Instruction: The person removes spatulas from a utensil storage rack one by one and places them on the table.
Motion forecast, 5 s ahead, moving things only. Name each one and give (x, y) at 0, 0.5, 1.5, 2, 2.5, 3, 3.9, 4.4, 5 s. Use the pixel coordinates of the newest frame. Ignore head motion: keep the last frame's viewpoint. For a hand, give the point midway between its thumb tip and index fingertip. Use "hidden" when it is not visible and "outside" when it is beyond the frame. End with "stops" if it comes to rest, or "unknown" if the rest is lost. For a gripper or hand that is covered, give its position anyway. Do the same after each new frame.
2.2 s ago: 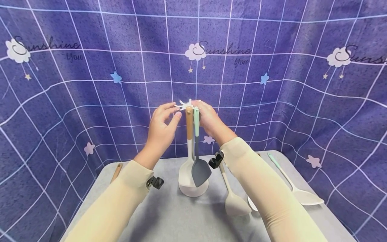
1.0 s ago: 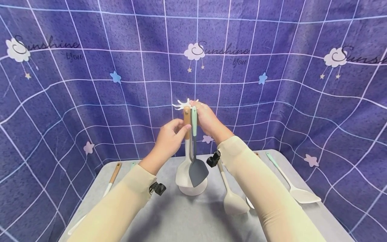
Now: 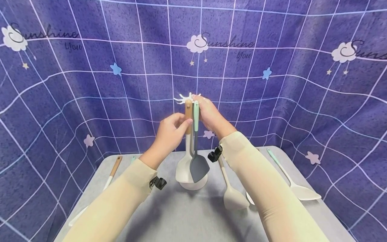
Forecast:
white spatula with wooden handle: (188, 145) (188, 145) (182, 150) (162, 160) (151, 168) (149, 173) (148, 180) (147, 184) (147, 185)
left hand: (187, 121) (187, 121) (179, 127) (158, 134) (146, 139) (147, 140) (147, 157) (146, 165) (144, 170)

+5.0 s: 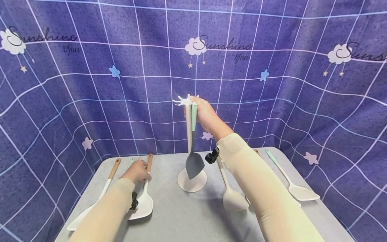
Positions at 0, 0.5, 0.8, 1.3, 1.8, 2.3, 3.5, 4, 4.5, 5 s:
left hand: (143, 172) (140, 175) (140, 178) (142, 176) (149, 148) (164, 118) (180, 114) (178, 113) (178, 113) (179, 106)

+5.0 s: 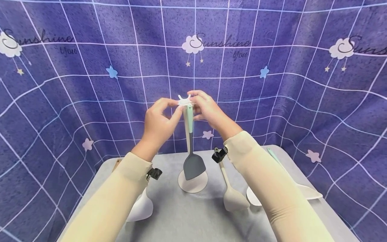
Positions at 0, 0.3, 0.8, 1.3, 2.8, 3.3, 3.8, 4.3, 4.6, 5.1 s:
dark gray spatula with mint handle: (191, 144) (191, 144) (191, 144) (191, 144) (191, 144) (192, 145) (191, 147) (191, 148) (186, 149) (171, 157)
left hand: (177, 106) (176, 106) (174, 107) (175, 106) (182, 119) (188, 126) (188, 126) (188, 127) (182, 129) (167, 133)

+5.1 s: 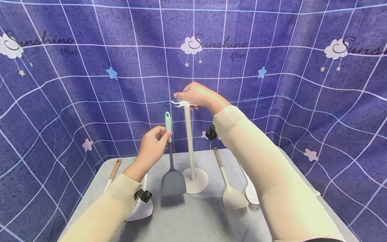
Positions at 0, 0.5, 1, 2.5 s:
dark gray spatula with mint handle: (171, 155) (168, 166) (166, 171) (167, 181)
left hand: (167, 133) (164, 140) (162, 146) (164, 163)

